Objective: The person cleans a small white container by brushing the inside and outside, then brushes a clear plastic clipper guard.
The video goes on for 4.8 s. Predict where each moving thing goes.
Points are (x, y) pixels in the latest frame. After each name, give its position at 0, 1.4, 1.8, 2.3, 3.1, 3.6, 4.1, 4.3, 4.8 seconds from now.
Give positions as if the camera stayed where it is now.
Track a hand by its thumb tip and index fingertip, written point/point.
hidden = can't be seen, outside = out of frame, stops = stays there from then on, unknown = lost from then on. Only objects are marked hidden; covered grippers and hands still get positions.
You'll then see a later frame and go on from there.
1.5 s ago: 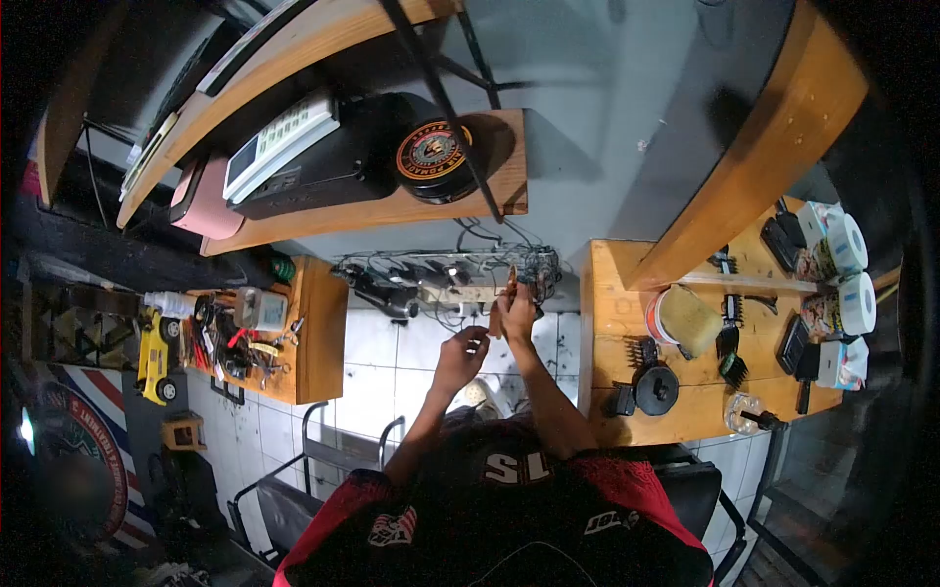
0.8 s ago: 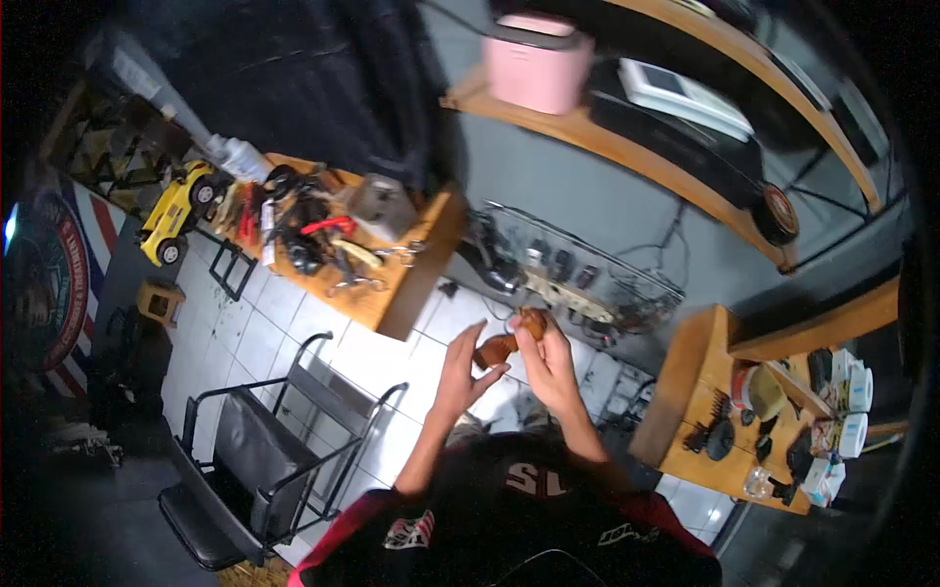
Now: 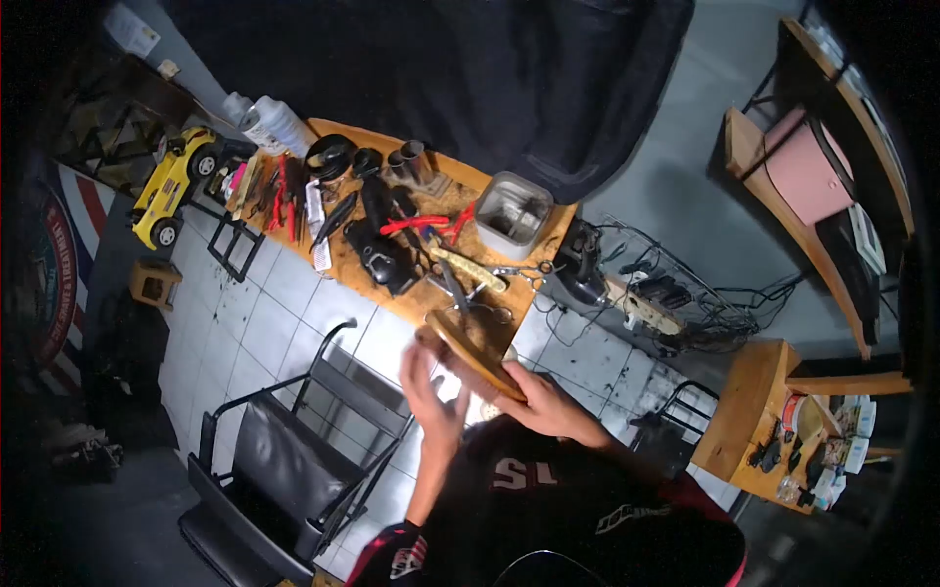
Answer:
wooden bristle brush: (470, 357) (451, 227) (457, 235) (465, 224) (496, 228) (544, 239) (533, 219) (486, 212) (434, 256)
white square plastic container: (513, 214) (427, 239) (435, 251) (440, 239) (409, 199) (409, 200) (452, 223) (430, 219) (367, 183)
left hand: (464, 374)/(428, 345) (423, 265)/(407, 194) (424, 279)/(414, 210) (423, 271)/(416, 201) (410, 224)/(377, 162) (409, 225)/(372, 162) (350, 194)/(417, 166) (379, 175)/(429, 187) (308, 165)/(351, 156)
right hand: (495, 398)/(502, 367) (399, 256)/(457, 229) (405, 268)/(464, 250) (408, 256)/(458, 232) (463, 261)/(505, 249) (490, 250)/(523, 245) (434, 240)/(491, 214) (407, 256)/(475, 205) (417, 288)/(434, 276)

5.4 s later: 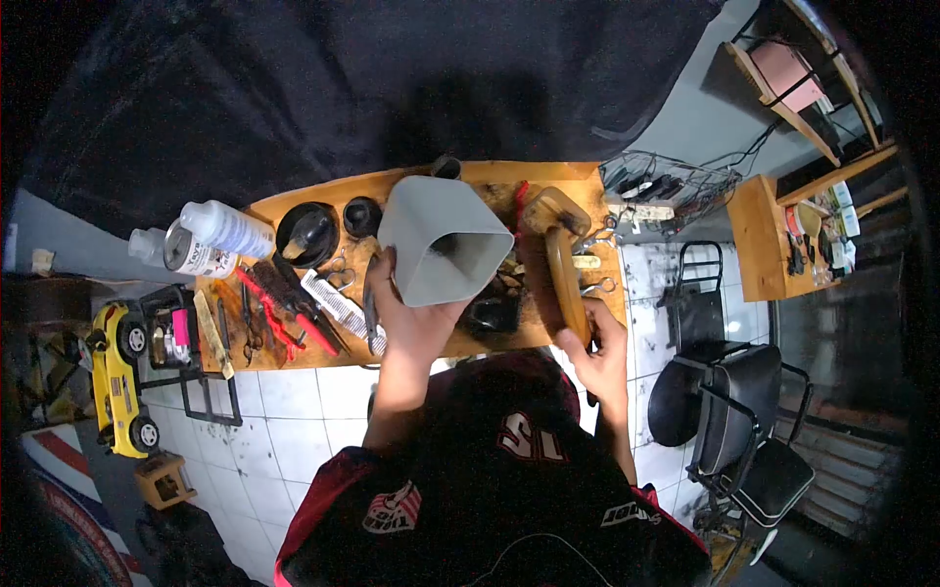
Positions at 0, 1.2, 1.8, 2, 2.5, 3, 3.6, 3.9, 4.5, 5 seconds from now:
wooden bristle brush: (561, 288) (546, 242) (540, 240) (540, 248) (557, 228) (562, 227) (575, 225) (552, 249) (559, 239) (562, 239)
white square plastic container: (442, 241) (507, 219) (487, 220) (471, 215) (499, 218) (498, 198) (522, 205) (494, 202) (511, 188) (524, 196)
left hand: (376, 248)/(425, 215) (518, 233)/(451, 216) (485, 235)/(434, 229) (464, 226)/(430, 219) (491, 232)/(452, 215) (495, 205)/(441, 190) (524, 204)/(470, 197) (495, 203)/(440, 196) (512, 187)/(460, 179) (523, 195)/(475, 176)
right hand: (556, 334)/(569, 308) (540, 249)/(538, 218) (530, 253)/(528, 215) (542, 269)/(533, 228) (553, 252)/(550, 206) (573, 251)/(574, 208) (572, 239)/(580, 200) (570, 275)/(565, 234) (563, 261)/(569, 208) (572, 262)/(570, 221)

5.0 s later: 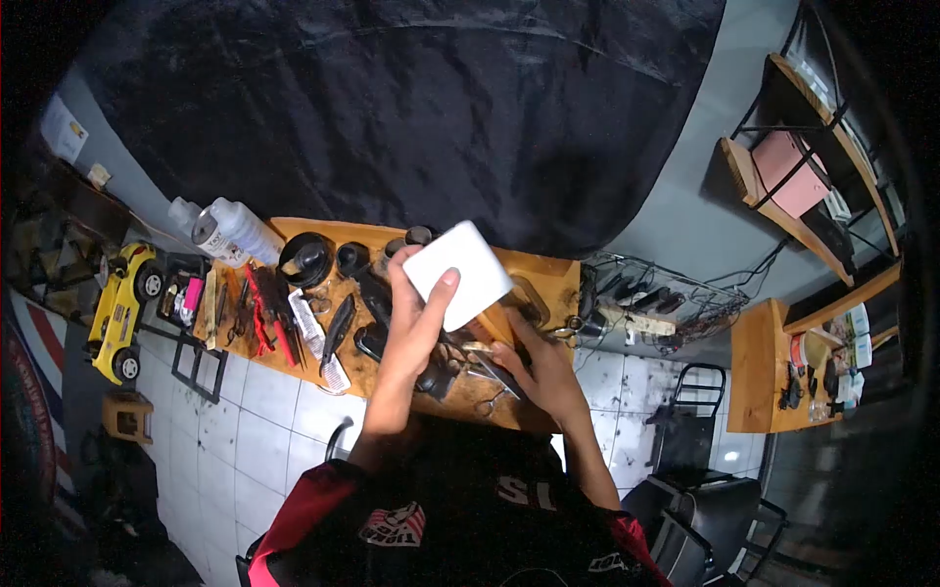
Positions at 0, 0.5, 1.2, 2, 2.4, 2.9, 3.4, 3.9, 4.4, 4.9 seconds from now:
wooden bristle brush: (495, 324) (484, 329) (506, 328) (571, 388) (527, 343) (529, 341) (519, 362) (520, 371) (530, 360) (523, 357)
white square plastic container: (457, 274) (449, 267) (453, 262) (497, 281) (501, 280) (499, 273) (504, 292) (501, 299) (506, 297) (490, 300)
left hand: (448, 273)/(423, 249) (428, 265)/(408, 238) (428, 256)/(416, 235) (483, 295)/(456, 247) (477, 290)/(461, 249) (455, 279)/(457, 245) (453, 289)/(453, 255) (505, 318)/(452, 259) (488, 316)/(452, 250) (487, 306)/(459, 254)
right hand: (497, 347)/(510, 309) (488, 349)/(498, 309) (511, 350)/(521, 324) (505, 332)/(512, 305) (522, 322)/(522, 304) (522, 311)/(523, 296) (516, 332)/(521, 311) (516, 335)/(517, 321) (518, 332)/(522, 317) (513, 341)/(511, 323)

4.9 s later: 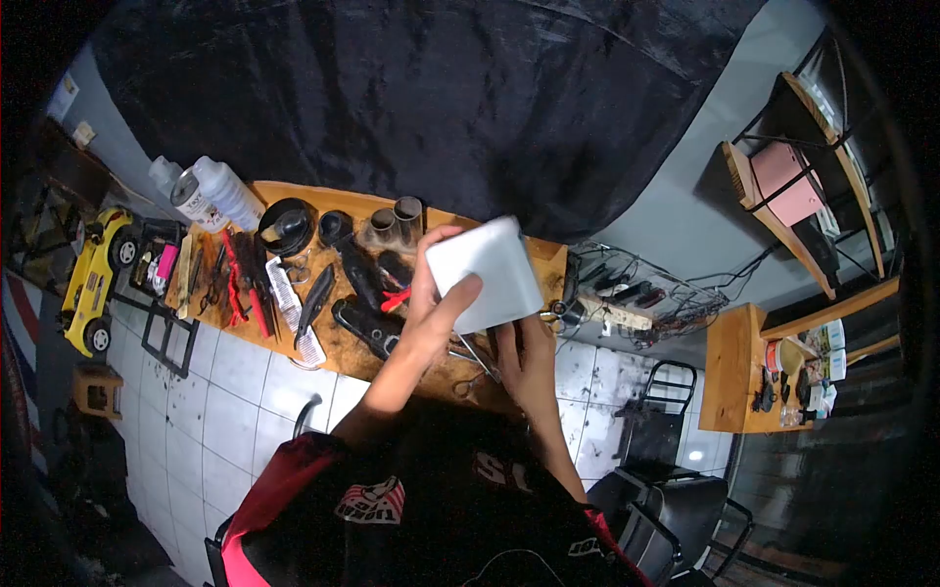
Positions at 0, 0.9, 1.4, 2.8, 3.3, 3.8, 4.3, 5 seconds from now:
wooden bristle brush: (511, 338) (486, 362) (498, 353) (493, 363) (489, 358) (485, 361) (387, 345) (348, 310)
white square plastic container: (485, 274) (495, 278) (498, 277) (491, 282) (486, 275) (485, 283) (356, 260) (308, 256)
left hand: (482, 281)/(455, 226) (474, 282)/(456, 225) (502, 293)/(456, 241) (480, 284)/(447, 237) (480, 281)/(460, 231) (459, 289)/(439, 241) (342, 278)/(324, 235) (291, 264)/(295, 240)
right hand: (502, 320)/(500, 301) (492, 332)/(482, 320) (486, 332)/(487, 312) (499, 337)/(492, 323) (485, 339)/(478, 323) (472, 350)/(474, 327) (387, 352)/(380, 313) (349, 331)/(354, 287)

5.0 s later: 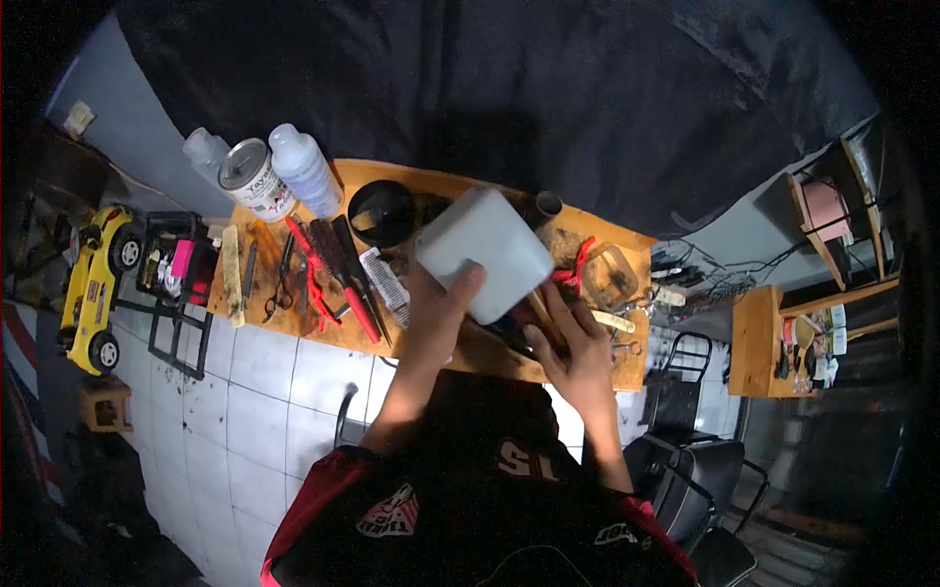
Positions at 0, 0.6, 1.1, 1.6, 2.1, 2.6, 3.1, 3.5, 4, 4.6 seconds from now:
wooden bristle brush: (535, 313) (558, 291) (533, 309) (506, 311) (520, 316) (514, 312) (517, 322) hidden hidden hidden
white square plastic container: (485, 255) (508, 228) (498, 229) (467, 228) (491, 242) (478, 239) (501, 243) (537, 250) (545, 238) (547, 236)
left hand: (478, 266)/(448, 234) (502, 240)/(468, 202) (493, 247)/(454, 203) (437, 235)/(420, 199) (465, 251)/(434, 209) (456, 250)/(432, 210) (477, 249)/(464, 219) (533, 264)/(494, 204) (516, 246)/(493, 199) (510, 248)/(492, 208)
right hand: (535, 334)/(543, 289) (550, 300)/(554, 273) (546, 331)/(545, 288) (532, 337)/(529, 296) (533, 322)/(531, 291) (520, 321)/(519, 292) (526, 314)/(518, 289) (538, 299)/(537, 277) stops

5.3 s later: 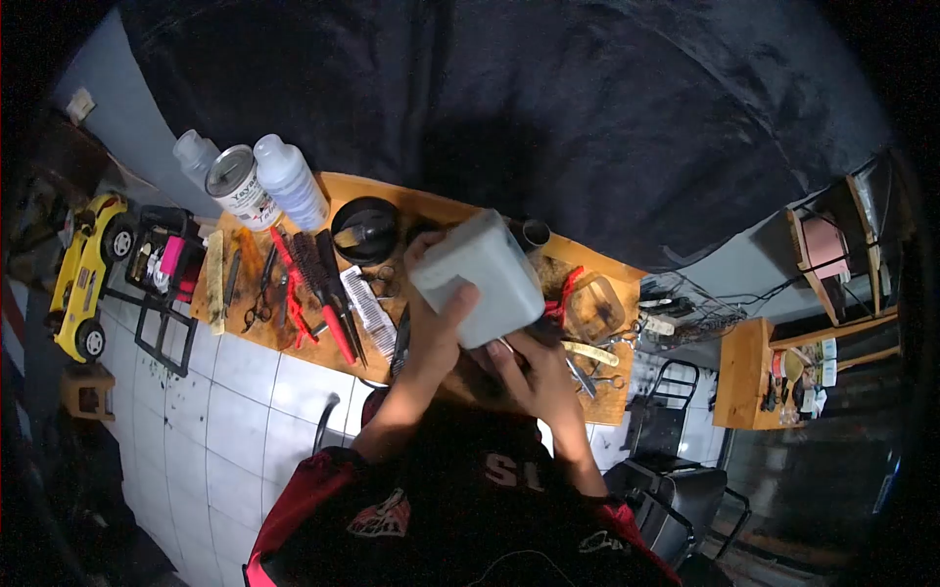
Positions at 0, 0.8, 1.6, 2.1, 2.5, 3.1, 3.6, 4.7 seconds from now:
wooden bristle brush: (493, 354) hidden (506, 379) (510, 355) (518, 354) (528, 352) (536, 350) (531, 367)
white square plastic container: (477, 279) (531, 279) (500, 305) (490, 288) (517, 280) (520, 285) (503, 283) (500, 292)
left hand: (467, 286)/(435, 240) (482, 293)/(473, 241) (476, 318)/(442, 252) (462, 283)/(449, 249) (488, 288)/(476, 246) (469, 287)/(466, 247) (499, 304)/(461, 247) (514, 319)/(454, 247)
right hand: (499, 345)/(496, 324) (538, 332)/(545, 305) (506, 370)/(503, 348) (502, 346)/(505, 325) (525, 327)/(526, 307) (517, 330)/(519, 301) (527, 338)/(523, 320) (524, 351)/(522, 324)

